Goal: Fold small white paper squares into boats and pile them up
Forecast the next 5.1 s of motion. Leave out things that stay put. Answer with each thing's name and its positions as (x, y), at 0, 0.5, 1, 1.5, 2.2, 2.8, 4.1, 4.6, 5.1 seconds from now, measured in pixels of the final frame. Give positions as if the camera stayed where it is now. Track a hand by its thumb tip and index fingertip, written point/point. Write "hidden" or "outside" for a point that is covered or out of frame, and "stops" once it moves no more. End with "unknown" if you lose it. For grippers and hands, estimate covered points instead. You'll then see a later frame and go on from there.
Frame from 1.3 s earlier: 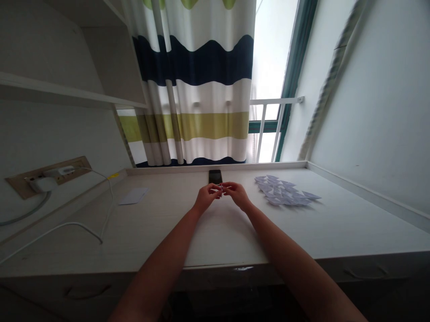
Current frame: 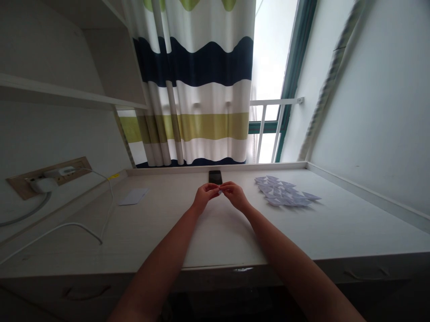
left hand: (220, 189)/(218, 187) (222, 192)/(219, 184) (221, 191)/(219, 191) (221, 189)/(220, 189) (214, 183)/(212, 183) (214, 182)/(211, 182) (221, 187)/(214, 184) stops
right hand: (222, 191)/(218, 190) (221, 190)/(219, 187) (220, 191)/(220, 190) (221, 189)/(221, 189) (225, 184)/(227, 184) (226, 181)/(228, 183) (220, 187)/(222, 187) stops

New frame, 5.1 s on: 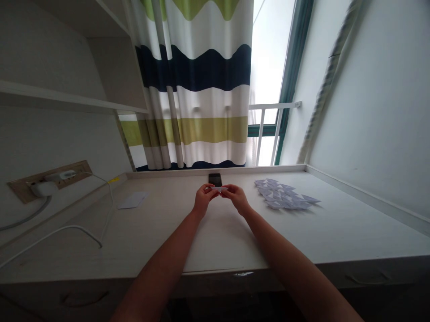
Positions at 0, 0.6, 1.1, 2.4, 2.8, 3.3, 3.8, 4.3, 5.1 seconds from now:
left hand: (218, 189)/(214, 187) (217, 189)/(216, 188) (216, 188)/(216, 188) (219, 190)/(221, 188) (219, 189)/(223, 187) stops

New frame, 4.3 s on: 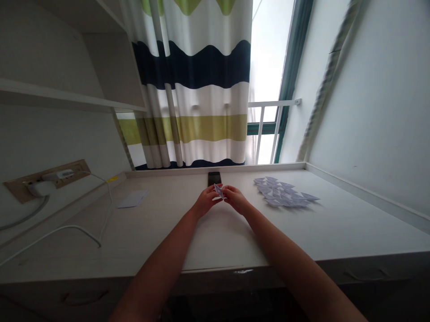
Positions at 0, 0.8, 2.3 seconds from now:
small white folded paper boat: (219, 191) (219, 191) (257, 171)
left hand: (221, 194)/(223, 186) (220, 195)/(225, 186) (254, 171)/(253, 172)
right hand: (221, 189)/(223, 192) (221, 189)/(222, 191) (261, 170)/(260, 171)

